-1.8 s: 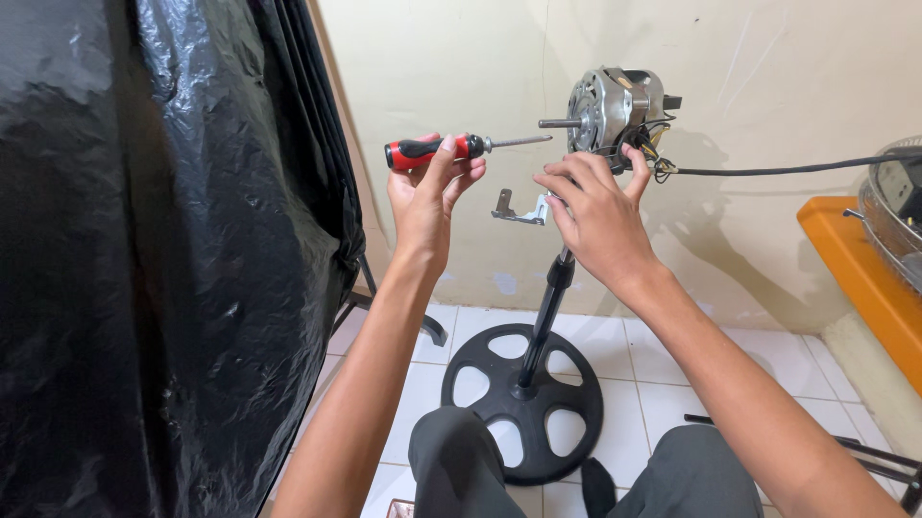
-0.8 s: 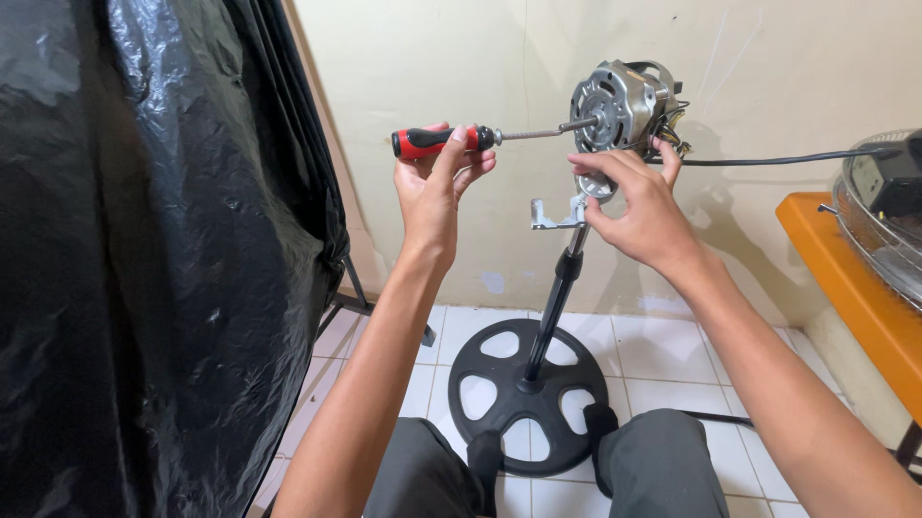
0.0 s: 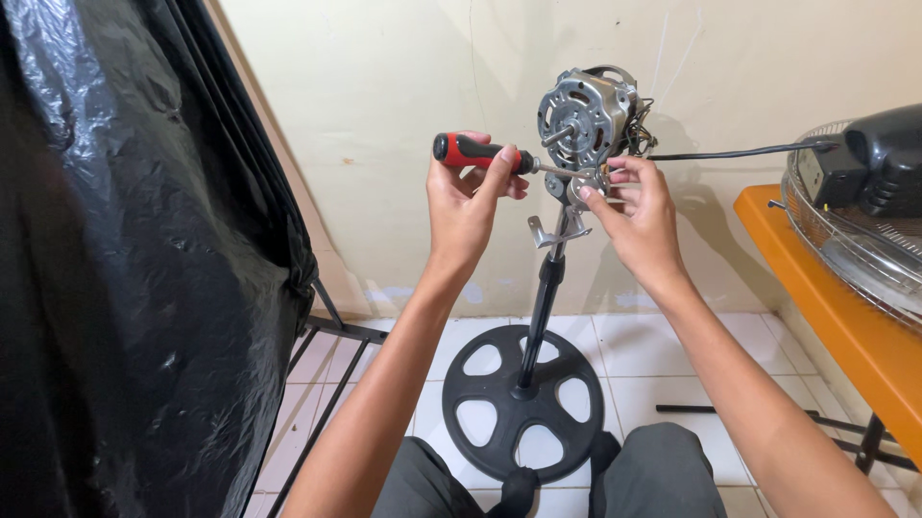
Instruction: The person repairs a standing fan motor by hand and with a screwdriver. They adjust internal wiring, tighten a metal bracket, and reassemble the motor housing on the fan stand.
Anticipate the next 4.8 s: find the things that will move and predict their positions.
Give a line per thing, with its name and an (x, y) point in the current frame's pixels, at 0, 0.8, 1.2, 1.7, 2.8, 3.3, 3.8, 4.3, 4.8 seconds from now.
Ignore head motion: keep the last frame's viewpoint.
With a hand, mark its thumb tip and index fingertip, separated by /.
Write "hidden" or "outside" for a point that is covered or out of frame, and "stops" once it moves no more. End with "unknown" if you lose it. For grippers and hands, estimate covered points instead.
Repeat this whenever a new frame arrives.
red and black screwdriver: (501, 158) (501, 159) (469, 156) (454, 160) (458, 175) (496, 168) (528, 139) (524, 175) (497, 174)
small metal bracket: (559, 235) (552, 246) (513, 227) (508, 220) (518, 228) (525, 230) (533, 233) stops
left hand: (507, 151)/(484, 140) (499, 150)/(474, 142) (460, 142)/(440, 141) (442, 147)/(423, 147) (470, 165)/(436, 151) (521, 175)/(495, 144) (562, 145)/(518, 127) (551, 194)/(530, 162) (528, 192)/(512, 173)
right hand: (584, 193)/(612, 159) (608, 196)/(601, 181) (583, 217)/(606, 186) (561, 219)/(585, 188) (568, 207)/(553, 211) (570, 209)/(553, 214) (571, 211)/(552, 214) (578, 212)/(557, 213) (572, 210)/(549, 212)

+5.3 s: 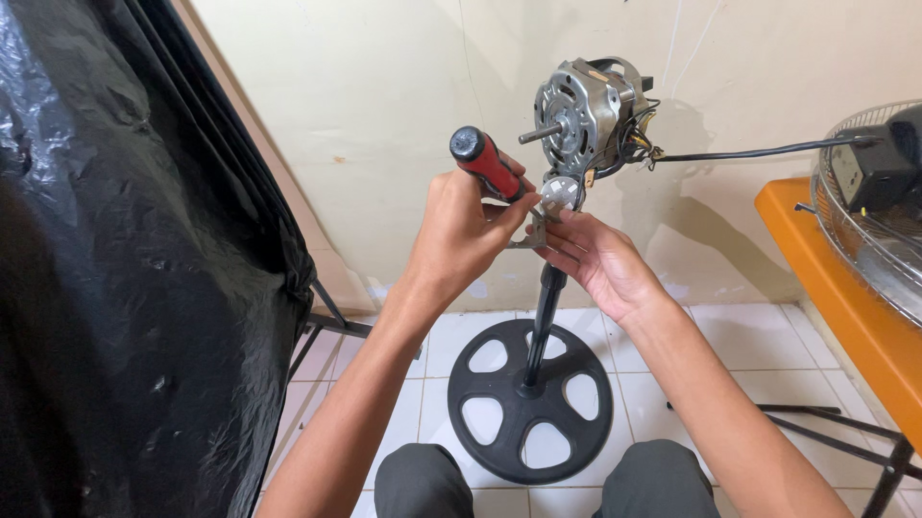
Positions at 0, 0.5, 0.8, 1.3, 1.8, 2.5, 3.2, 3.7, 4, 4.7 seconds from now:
red and black screwdriver: (501, 176) (522, 176) (524, 178) (511, 154) (495, 162) (496, 175) (482, 190) (541, 171) (543, 158) (534, 168)
left hand: (532, 198)/(518, 179) (549, 201)/(524, 183) (555, 200)/(525, 179) (542, 162)/(519, 158) (528, 166)/(499, 99) (515, 172)/(489, 112) (486, 194)/(462, 153) (584, 178)/(533, 153) (575, 176)/(545, 136) (567, 192)/(534, 151)
right hand: (570, 214)/(546, 214) (571, 216)/(553, 218) (570, 216)/(554, 217) (558, 230)/(556, 210) (548, 238)/(558, 212) (559, 234)/(575, 213) (562, 232)/(576, 213) (558, 231)/(575, 214) (563, 229)/(552, 226) (559, 230)/(547, 231)

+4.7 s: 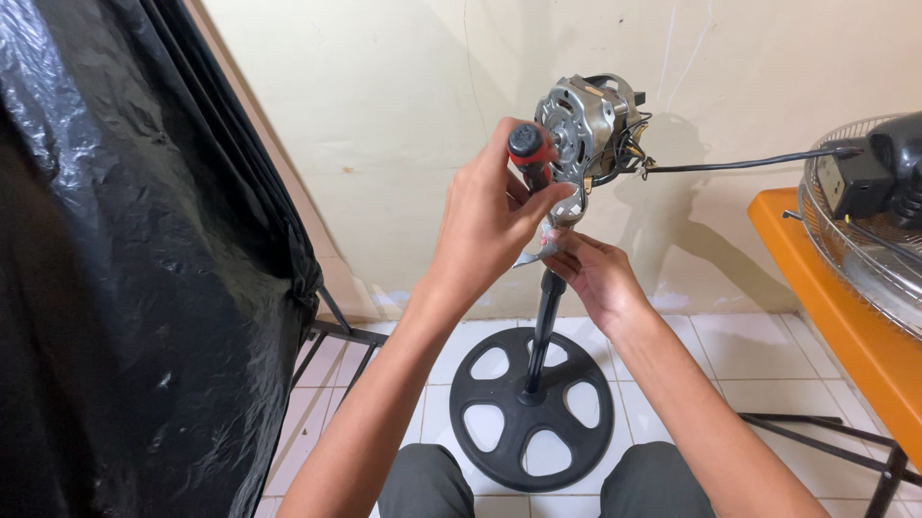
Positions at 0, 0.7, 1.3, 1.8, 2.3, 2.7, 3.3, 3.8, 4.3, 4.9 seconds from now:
red and black screwdriver: (534, 170) (536, 173) (531, 187) (520, 197) (522, 195) (510, 183) (519, 185) (527, 197) (527, 198) (543, 186)
left hand: (565, 193)/(534, 154) (556, 198)/(546, 163) (556, 222)/(540, 172) (571, 209)/(533, 197) (552, 216)/(527, 200) (562, 193)/(520, 174) (564, 201)/(525, 193) (560, 218)/(548, 200) (570, 209)/(525, 200) (551, 208)/(549, 179)

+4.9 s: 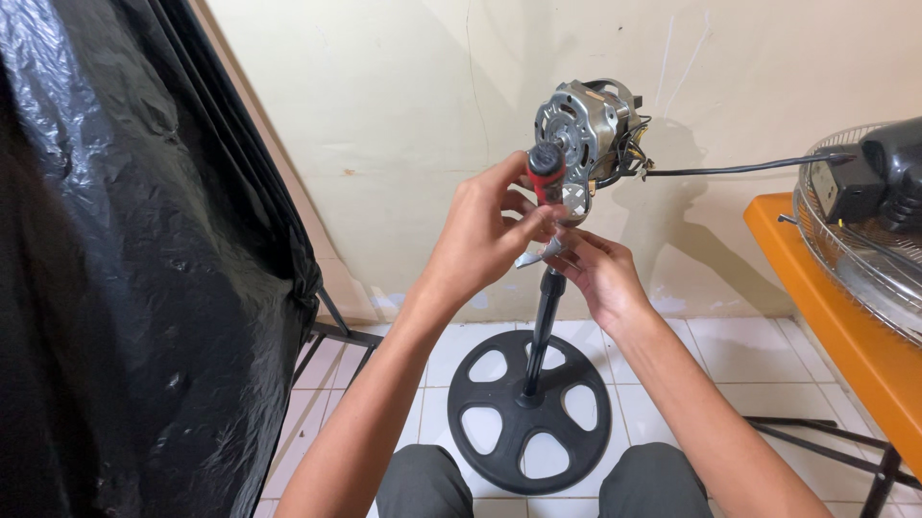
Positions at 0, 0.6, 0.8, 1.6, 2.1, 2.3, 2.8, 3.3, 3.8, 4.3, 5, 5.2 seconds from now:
red and black screwdriver: (547, 187) (540, 177) (548, 176) (540, 181) (516, 187) (509, 182) (512, 181) (482, 159) (497, 169) (517, 181) (532, 192) (535, 209)
left hand: (555, 209)/(553, 180) (562, 203)/(548, 171) (567, 204)/(556, 175) (560, 213)/(556, 180) (571, 188)/(515, 195) (561, 176)/(510, 189) (561, 183)/(524, 188) (529, 149)/(491, 155) (547, 161)/(506, 161) (560, 178)/(527, 173) (541, 222)/(534, 210) (545, 224)/(550, 211)

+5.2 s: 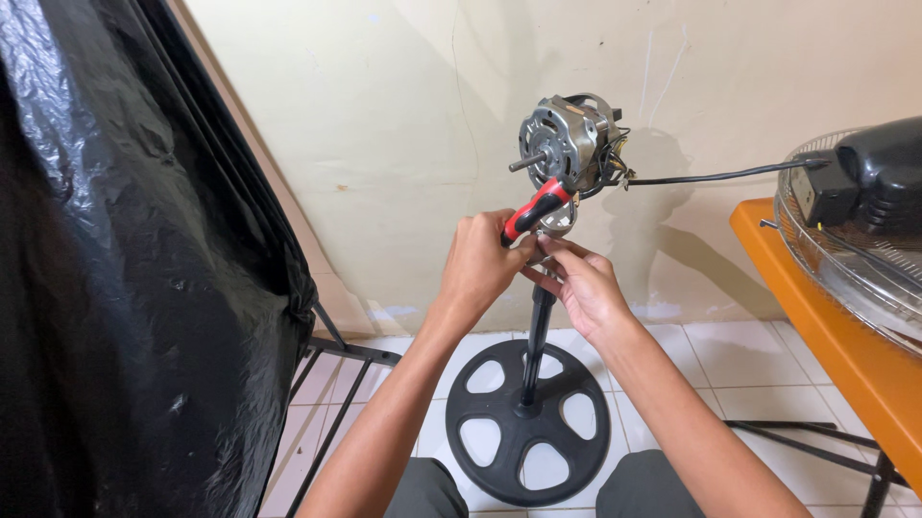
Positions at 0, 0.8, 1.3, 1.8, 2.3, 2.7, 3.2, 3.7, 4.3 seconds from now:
red and black screwdriver: (520, 222) (510, 215) (498, 230) (654, 255) outside outside outside outside outside
small metal bracket: (537, 256) (532, 266) (551, 282) (680, 302) outside outside outside outside outside
left hand: (531, 236)/(536, 223) (535, 235)/(530, 231) (525, 251)/(518, 253) (645, 261)/(638, 252) outside outside outside outside outside
right hand: (549, 241)/(536, 244) (555, 249)/(540, 242) (567, 261)/(552, 255) (668, 255)/(666, 240) outside outside outside outside outside

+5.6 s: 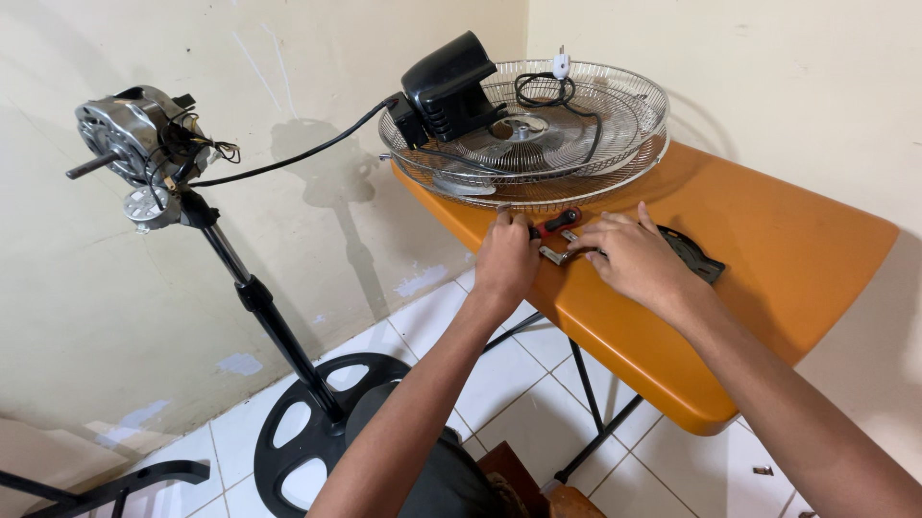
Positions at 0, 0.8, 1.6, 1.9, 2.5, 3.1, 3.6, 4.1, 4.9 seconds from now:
red and black screwdriver: (542, 229) (544, 233) (514, 215) (514, 215) hidden hidden hidden hidden hidden
small metal bracket: (559, 253) (566, 251) (516, 234) (516, 234) hidden hidden hidden hidden hidden
silver fan motor: (141, 137) (141, 137) (141, 137) (141, 137) (172, 135) (209, 152) (204, 145) (193, 141) (213, 145)
left hand: (536, 239)/(527, 229) (517, 255)/(515, 251) (336, 208)/(341, 193) (216, 197)/(206, 172) (118, 131)/(125, 117) (176, 116)/(194, 136) (207, 141)/(215, 133) (182, 119)/(188, 128) (159, 134)/(176, 120)
right hand: (593, 259)/(577, 249) (577, 262)/(579, 234) (385, 199)/(373, 172) (278, 204)/(248, 169) (193, 146)/(162, 110) (215, 131)/(195, 129) (202, 191)/(203, 103) (206, 179)/(187, 97) (239, 175)/(222, 103)

